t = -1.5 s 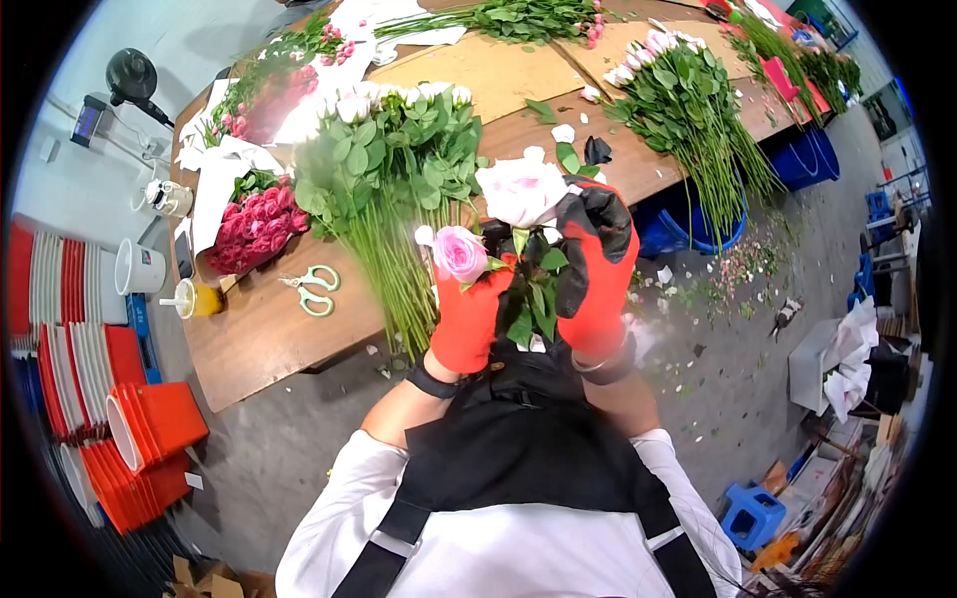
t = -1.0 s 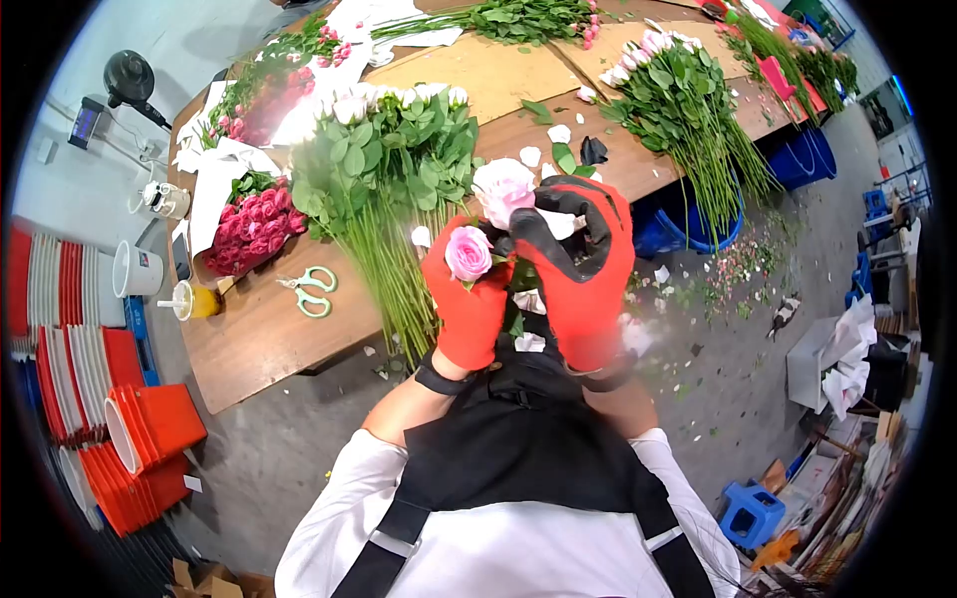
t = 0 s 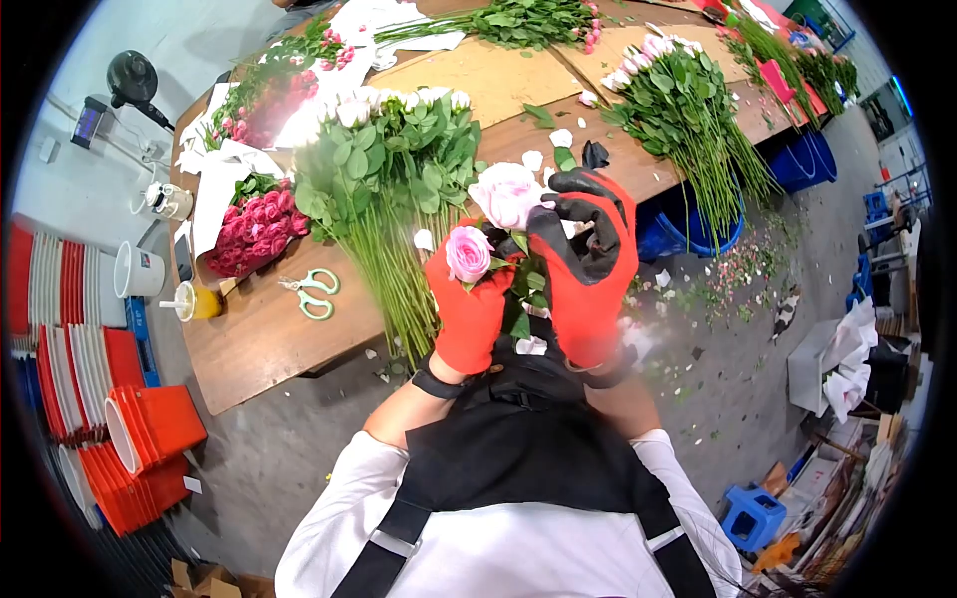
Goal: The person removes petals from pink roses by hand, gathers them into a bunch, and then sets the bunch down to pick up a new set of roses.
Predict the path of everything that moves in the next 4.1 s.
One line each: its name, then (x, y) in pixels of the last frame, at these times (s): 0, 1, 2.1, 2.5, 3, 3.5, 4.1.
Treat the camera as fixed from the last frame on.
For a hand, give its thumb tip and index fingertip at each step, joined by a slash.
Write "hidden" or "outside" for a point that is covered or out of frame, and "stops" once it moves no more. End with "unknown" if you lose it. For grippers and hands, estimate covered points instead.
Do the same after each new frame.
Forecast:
left hand: (505, 265)/(463, 224) (493, 254)/(479, 226) (503, 263)/(494, 223) (499, 261)/(487, 221) (502, 258)/(488, 221) (508, 261)/(489, 220) (507, 261)/(499, 227)
right hand: (535, 225)/(557, 194) (550, 261)/(578, 239) (542, 234)/(565, 195) (570, 225)/(585, 185) (573, 229)/(596, 190) (578, 223)/(600, 189) (584, 229)/(590, 212)

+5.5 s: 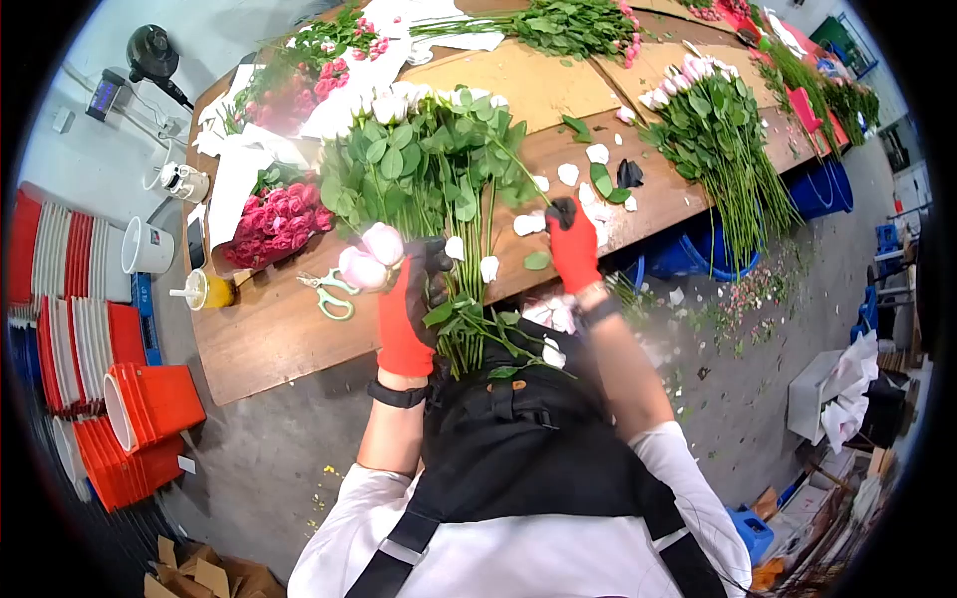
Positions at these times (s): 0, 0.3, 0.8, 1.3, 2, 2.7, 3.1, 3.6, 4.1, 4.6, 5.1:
bunch of pale pink roses: (426, 292) (419, 229) (446, 226) (512, 270) (526, 272) (529, 270) (528, 270) (520, 261) stops
left hand: (417, 251)/(437, 244) (421, 195)/(433, 180) (474, 244)/(473, 206) (522, 317)/(536, 284) (537, 301)/(546, 277) (540, 292)/(541, 274) (531, 302)/(542, 279) (546, 293)/(559, 264) (545, 310)/(556, 287) (545, 295)/(531, 250) (538, 300)/(531, 259)
right hand: (549, 219)/(555, 210) (602, 281)/(604, 264) (576, 337)/(589, 302) (585, 280)/(604, 236) (622, 280)/(643, 235) (662, 279)/(667, 248) (611, 272)/(635, 254) (631, 277)/(654, 233) (634, 257)/(626, 238) (629, 276)/(642, 241) (591, 272)/(619, 255)

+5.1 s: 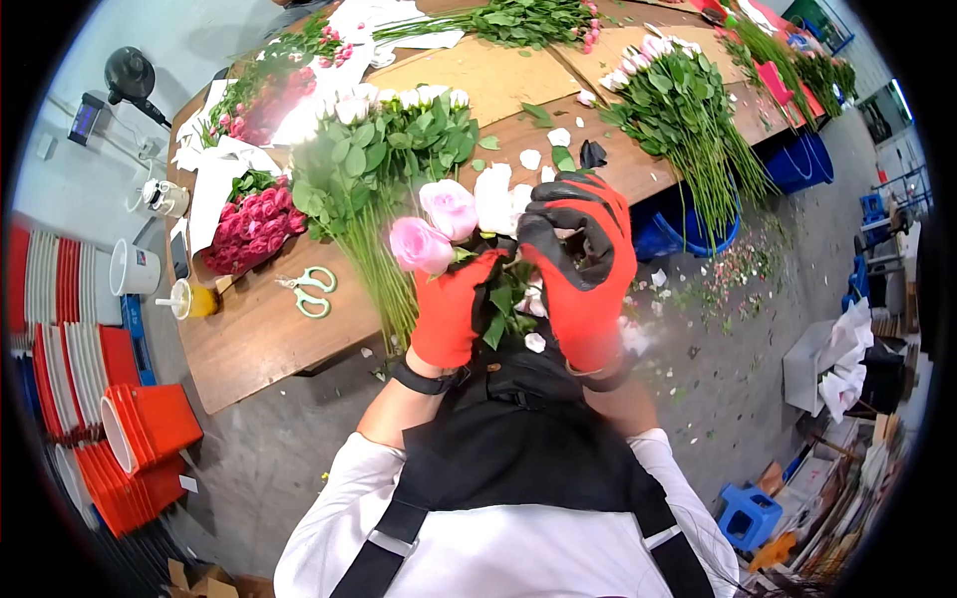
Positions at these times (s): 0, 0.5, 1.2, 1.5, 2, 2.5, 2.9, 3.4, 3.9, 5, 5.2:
bunch of pale pink roses: (467, 236) (480, 240) (476, 238) (482, 241) (475, 234) (474, 240) (475, 239) (476, 244) (471, 238) (405, 243) (370, 267)
left hand: (490, 271)/(479, 231) (504, 272)/(499, 242) (496, 272)/(506, 260) (504, 282)/(494, 246) (493, 284)/(506, 262) (482, 262)/(479, 238) (508, 263)/(488, 227) (494, 263)/(485, 229) (503, 262)/(483, 235) (427, 249)/(427, 226) (376, 257)/(383, 241)
right hand: (526, 231)/(550, 210) (556, 207)/(550, 183) (575, 212)/(565, 199) (570, 207)/(572, 179) (582, 213)/(566, 209) (521, 256)/(546, 227) (540, 244)/(561, 215) (521, 235)/(542, 211) (518, 239)/(534, 220) (475, 230)/(486, 197) (491, 219)/(495, 194)

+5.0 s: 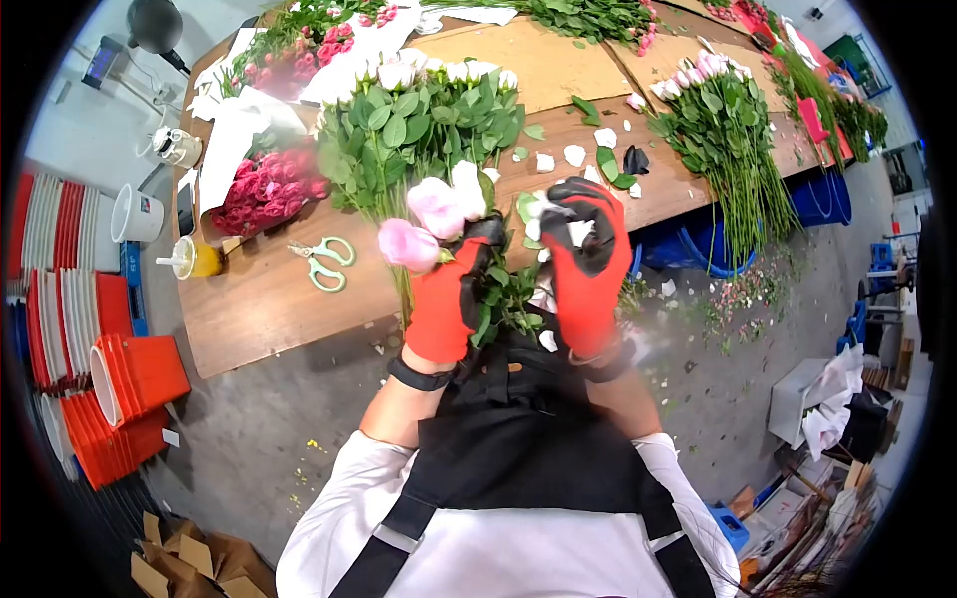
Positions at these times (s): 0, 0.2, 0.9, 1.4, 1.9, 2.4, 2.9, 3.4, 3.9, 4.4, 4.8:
bunch of pale pink roses: (456, 236) (410, 256) (430, 257) (460, 179) (501, 218) (542, 242) (543, 228) (544, 229) (547, 231) (541, 236) (539, 230)
left hand: (480, 246)/(482, 221) (419, 245)/(427, 228) (404, 209)/(426, 191) (474, 226)/(490, 175) (510, 264)/(519, 236) (552, 282)/(563, 246) (554, 280)/(569, 246) (548, 279)/(570, 253) (573, 292)/(579, 249) (555, 284)/(565, 251) (561, 292)/(574, 257)
right hand: (541, 236)/(561, 203) (538, 217)/(546, 192) (601, 192)/(596, 191) (559, 293)/(563, 270) (624, 277)/(637, 236) (631, 246)/(657, 224) (656, 251)/(647, 230) (630, 248)/(657, 218) (641, 255)/(653, 230) (625, 248)/(648, 218) (619, 271)/(641, 244)

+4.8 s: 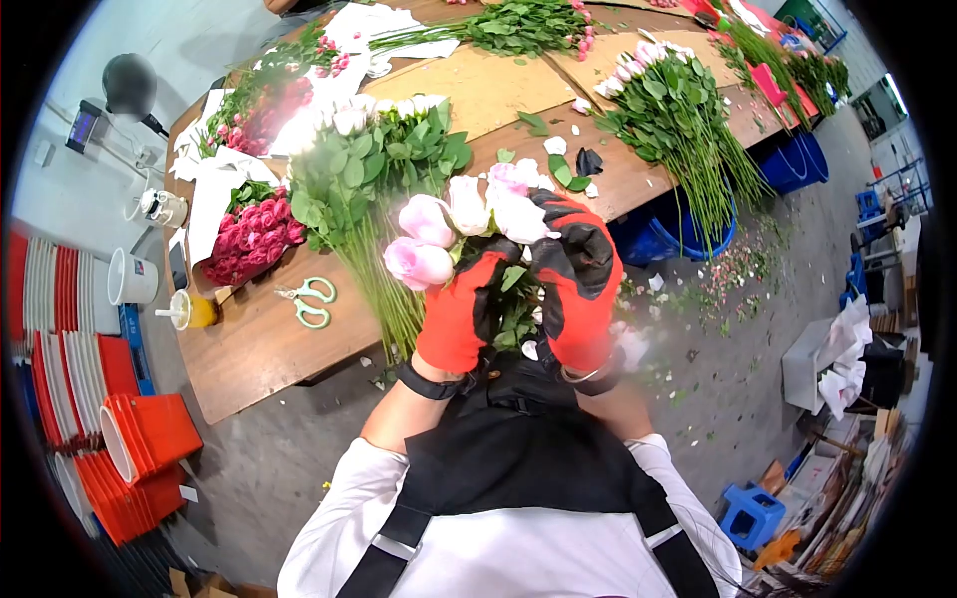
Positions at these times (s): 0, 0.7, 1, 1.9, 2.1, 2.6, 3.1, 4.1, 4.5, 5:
bunch of pale pink roses: (473, 236) (481, 241) (462, 239) (482, 253) (483, 249) (475, 248) (470, 251) (430, 214) (596, 136) (706, 101)
left hand: (504, 289)/(507, 254) (514, 279)/(518, 249) (496, 278)/(501, 249) (510, 277)/(470, 247) (505, 282)/(483, 249) (487, 283)/(499, 250) (489, 297)/(499, 254) (415, 179)/(404, 154) (441, 199)/(470, 186) (426, 279)/(435, 260)
right hand: (537, 255)/(550, 227) (592, 244)/(580, 218) (598, 241)/(590, 222) (550, 240)/(566, 199) (554, 237)/(571, 211) (577, 228)/(601, 189) (526, 276)/(553, 251) (529, 315)/(532, 267) (632, 278)/(643, 254) (679, 128)/(699, 110)

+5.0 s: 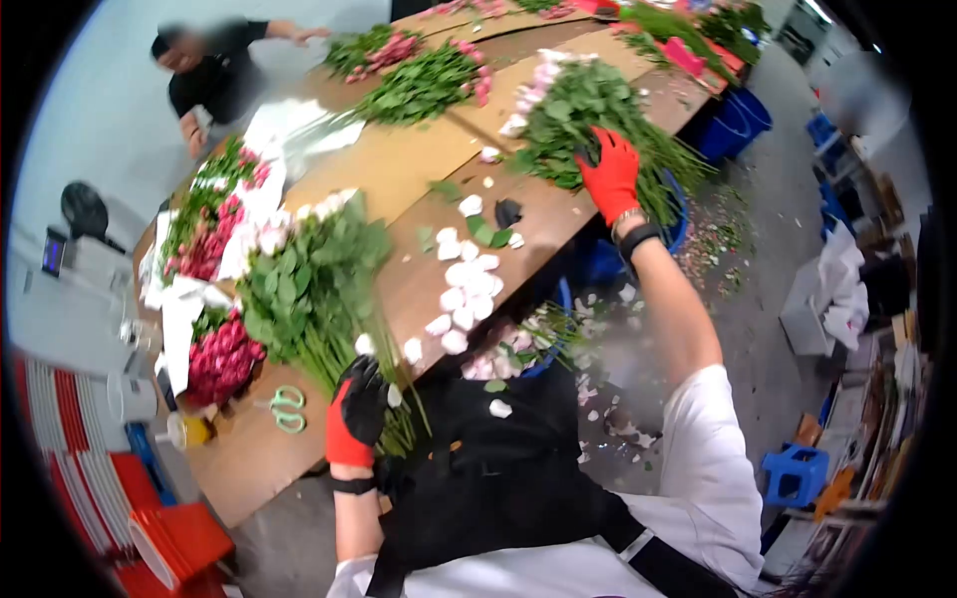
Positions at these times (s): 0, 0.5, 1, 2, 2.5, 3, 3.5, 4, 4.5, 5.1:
bunch of pale pink roses: (583, 123) (521, 165) stops
single pale pink rose: hidden (366, 263) (361, 271) (396, 348) (368, 348) (382, 337) (369, 335) (382, 346) (366, 334) (377, 341)
left hand: (362, 381)/(367, 360) (356, 390)/(359, 373) (331, 341)/(332, 323) (403, 384)/(381, 359) (384, 374)/(375, 348) (398, 373)/(371, 348) (384, 369)/(377, 345) (395, 380)/(384, 354) (380, 362)/(359, 339) (385, 371)/(363, 369)
right hand: (575, 154)/(591, 127) (398, 351)/(399, 331) (483, 345)/(479, 325) (406, 365)/(406, 339) (445, 335)/(440, 297) (384, 369)/(387, 349) (430, 341)/(426, 296) (392, 347)/(401, 320) (441, 321)/(437, 280) (368, 378)/(361, 352)

